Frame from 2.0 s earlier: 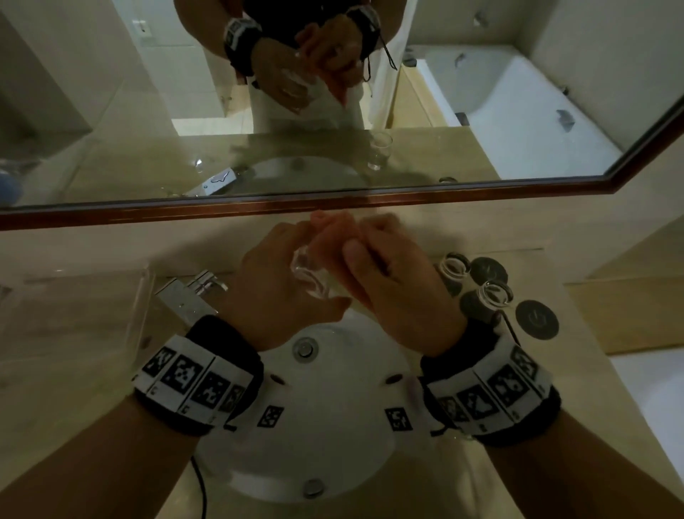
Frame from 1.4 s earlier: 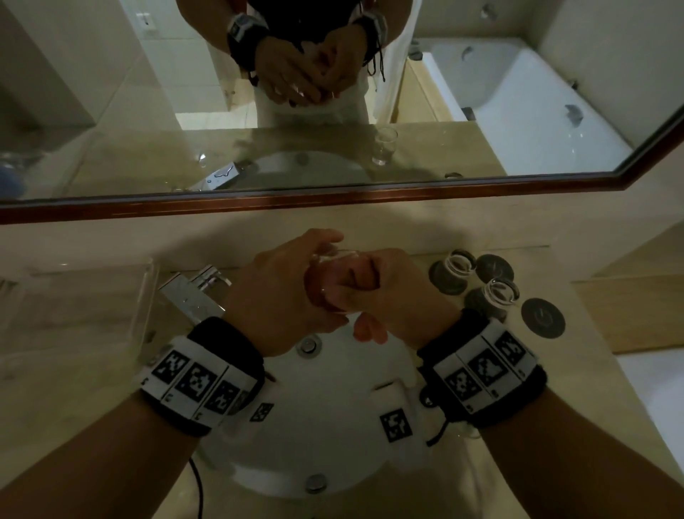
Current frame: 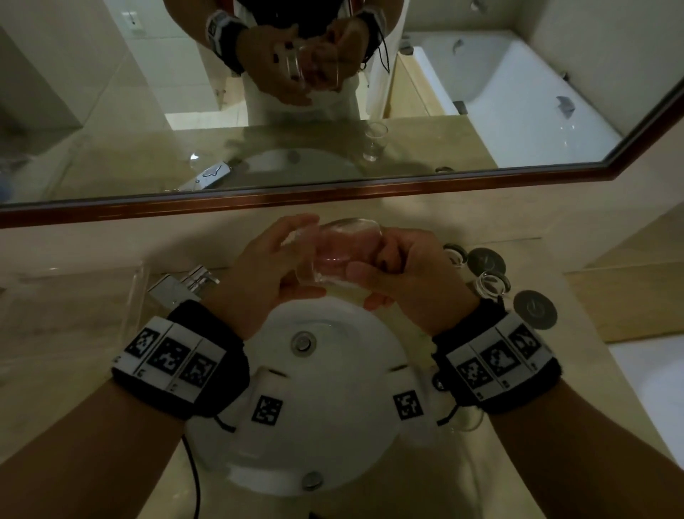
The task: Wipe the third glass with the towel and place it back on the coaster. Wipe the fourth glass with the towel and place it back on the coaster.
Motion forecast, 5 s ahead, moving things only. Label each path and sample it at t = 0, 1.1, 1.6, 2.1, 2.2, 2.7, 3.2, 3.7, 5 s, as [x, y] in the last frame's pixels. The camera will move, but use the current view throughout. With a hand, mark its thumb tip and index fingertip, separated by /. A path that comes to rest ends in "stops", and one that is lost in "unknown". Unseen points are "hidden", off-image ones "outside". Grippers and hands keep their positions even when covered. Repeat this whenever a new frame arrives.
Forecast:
clear drinking glass: [344, 251] [346, 253] [358, 258] [366, 257] [367, 255] [376, 261] [399, 261] [487, 257] [499, 255]
orange towel: [358, 255] [367, 255] [374, 265] [384, 263] [384, 262] [395, 267] [423, 268] [526, 289] [590, 302]
left hand: [332, 239]/[329, 223] [348, 259]/[332, 223] [341, 290]/[349, 241] [351, 281]/[358, 237] [354, 285]/[361, 236] [365, 292]/[370, 239] [400, 281]/[395, 242] [506, 283]/[488, 233] [501, 264]/[503, 240]
right hand: [339, 268]/[362, 264] [354, 259]/[356, 257] [368, 250]/[366, 257] [382, 236]/[369, 258] [381, 236]/[366, 253] [391, 249]/[387, 262] [410, 276]/[405, 269] [543, 256]/[534, 265] [615, 291]/[596, 289]

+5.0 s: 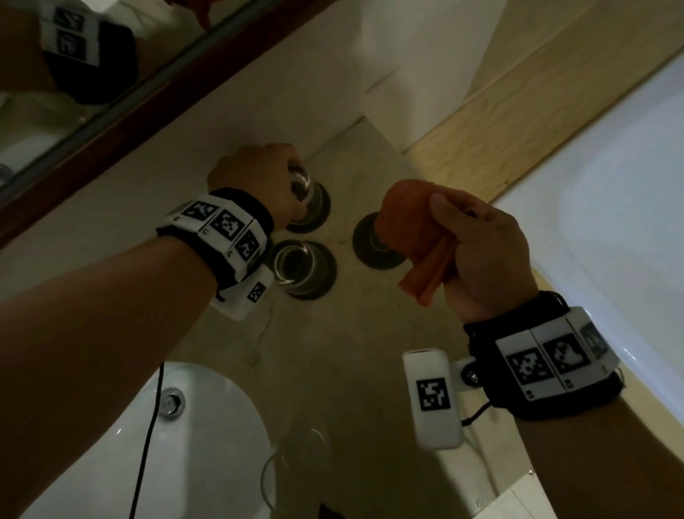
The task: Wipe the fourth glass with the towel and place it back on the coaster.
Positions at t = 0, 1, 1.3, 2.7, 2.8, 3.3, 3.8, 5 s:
clear drinking glass: [296, 471] [296, 471] [302, 488] outside outside outside outside outside
orange towel: [415, 230] [356, 370] [360, 434] outside outside outside outside outside
left hand: [303, 211]/[295, 166] [316, 516]/[313, 436] outside/[321, 442] outside outside outside outside outside
right hand: [437, 199]/[420, 199] [368, 346]/[355, 333] [375, 417]/[363, 403] outside outside outside outside outside

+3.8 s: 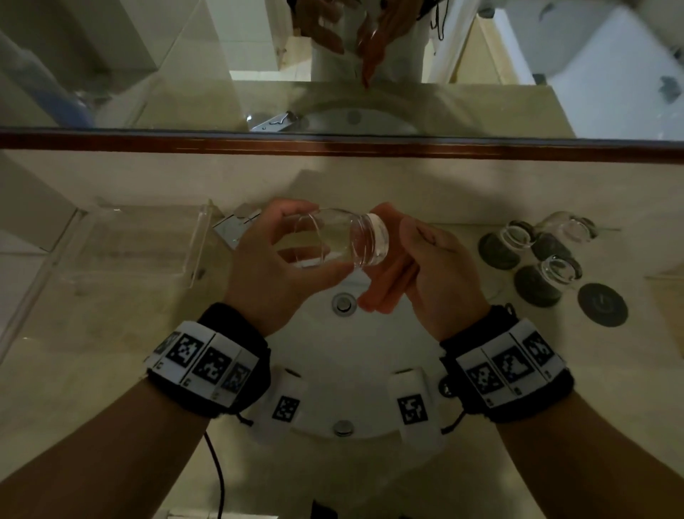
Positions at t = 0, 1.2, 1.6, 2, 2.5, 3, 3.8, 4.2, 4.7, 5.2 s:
clear drinking glass: [341, 239] [350, 207] [362, 202] [357, 211] [356, 193] [349, 182] [322, 191] [402, 236] [431, 253] [460, 230]
orange towel: [389, 260] [380, 214] [396, 206] [390, 210] [391, 191] [394, 170] [385, 198] [490, 252] [522, 259] [522, 245]
left hand: [349, 265]/[317, 215] [368, 215]/[339, 180] [351, 195]/[341, 186] [351, 185]/[349, 192] [374, 186]/[346, 177] [321, 164]/[340, 143] [301, 233]/[296, 150] [362, 231]/[372, 150] [461, 266]/[426, 193] [541, 252]/[438, 190]
right hand: [407, 217]/[375, 221] [392, 194]/[393, 166] [417, 177]/[377, 176] [417, 177]/[374, 175] [398, 167]/[398, 143] [408, 141]/[395, 105] [403, 186]/[409, 110] [569, 214]/[471, 148] [600, 219]/[481, 175] [588, 196]/[459, 199]

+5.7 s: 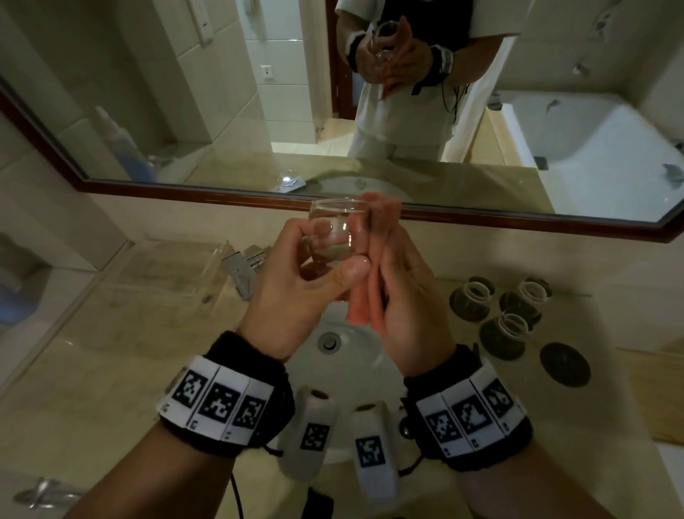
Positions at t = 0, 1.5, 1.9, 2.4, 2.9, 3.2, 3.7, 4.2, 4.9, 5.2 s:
clear drinking glass: [340, 241] [355, 252] [356, 272] [357, 271] [352, 273] [359, 276] [350, 281] [341, 271] [403, 294] [526, 311]
orange towel: [372, 255] [374, 260] [372, 279] [371, 274] [369, 277] [370, 277] [363, 287] [357, 280] [447, 363] [558, 387]
left hand: [360, 262]/[340, 236] [354, 267]/[346, 227] [346, 308]/[353, 255] [351, 300]/[345, 254] [355, 259]/[347, 257] [358, 307]/[354, 253] [356, 322]/[361, 265] [345, 291]/[339, 251] [414, 318]/[405, 275] [549, 347]/[533, 296]
right hand: [389, 227]/[355, 218] [359, 274]/[354, 244] [368, 267]/[356, 265] [361, 274]/[357, 261] [358, 279]/[349, 264] [366, 270]/[361, 271] [362, 278]/[354, 273] [348, 302]/[342, 270] [446, 338]/[455, 319] [519, 357]/[552, 321]

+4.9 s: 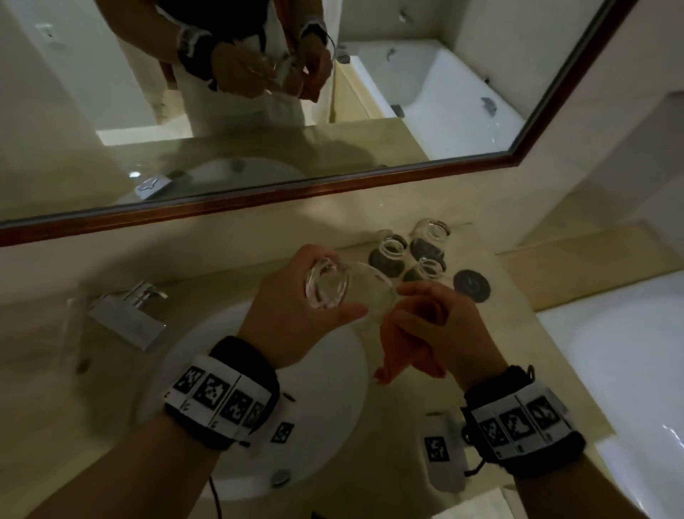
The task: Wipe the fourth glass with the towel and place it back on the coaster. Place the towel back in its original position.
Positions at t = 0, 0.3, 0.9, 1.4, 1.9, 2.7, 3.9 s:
clear drinking glass: [348, 287] [454, 261] [499, 269] [489, 274] hidden hidden hidden
orange towel: [406, 337] [494, 318] [541, 307] [524, 298] [500, 270] [126, 354] [9, 355]
left hand: [370, 309]/[341, 264] [481, 288]/[455, 245] [510, 280]/[498, 260] [500, 286]/[487, 264] [501, 265]/[492, 249] [103, 365]/[91, 359] outside
right hand: [397, 313]/[399, 291] [458, 304]/[473, 261] [520, 285]/[525, 270] [510, 278]/[509, 266] [494, 257]/[490, 239] [147, 333]/[139, 320] [21, 374]/[33, 377]

